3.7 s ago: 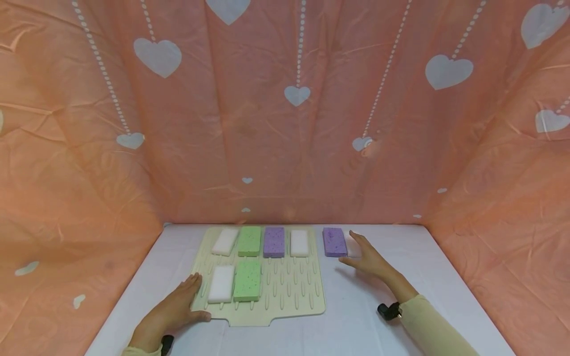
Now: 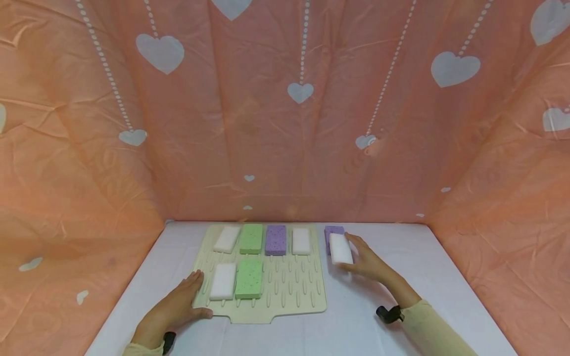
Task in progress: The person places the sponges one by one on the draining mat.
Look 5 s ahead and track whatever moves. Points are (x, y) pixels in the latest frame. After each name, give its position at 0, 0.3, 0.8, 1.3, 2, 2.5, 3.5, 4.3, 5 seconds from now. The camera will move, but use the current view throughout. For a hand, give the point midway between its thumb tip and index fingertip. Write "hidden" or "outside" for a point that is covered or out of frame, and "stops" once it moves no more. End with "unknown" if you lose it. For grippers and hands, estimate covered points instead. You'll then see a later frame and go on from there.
white sponge: (340, 248) (333, 251) (323, 254) (311, 260) (295, 267) (287, 273) (279, 276) stops
right hand: (340, 249) (331, 252) (321, 255) (309, 261) (293, 269) (285, 273) (275, 274) (279, 274) (300, 266)

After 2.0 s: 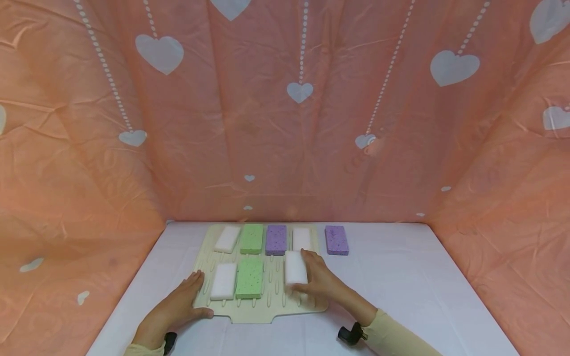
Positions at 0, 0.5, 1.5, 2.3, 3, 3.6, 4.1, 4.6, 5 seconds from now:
white sponge: (296, 267) (287, 273) (279, 276) stops
right hand: (294, 268) (285, 273) (275, 274) (280, 274) (300, 266) (320, 252) (331, 242) (337, 240) (337, 240)

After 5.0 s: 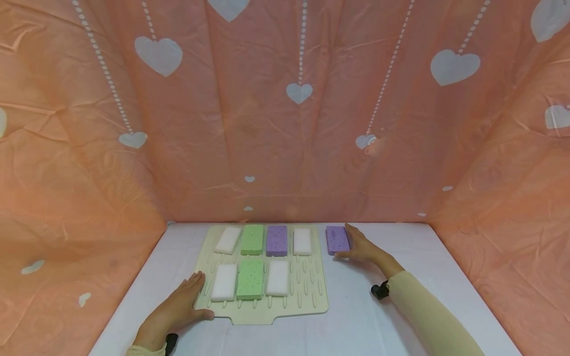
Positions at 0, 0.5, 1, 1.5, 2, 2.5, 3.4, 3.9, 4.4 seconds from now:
purple sponge: (338, 240) (338, 240) (338, 241) (337, 244) (335, 250) (330, 257) (312, 273) (306, 276) (305, 278)
right hand: (337, 241) (335, 240) (335, 241) (335, 244) (334, 249) (329, 257) (311, 273) (305, 277) (302, 278)

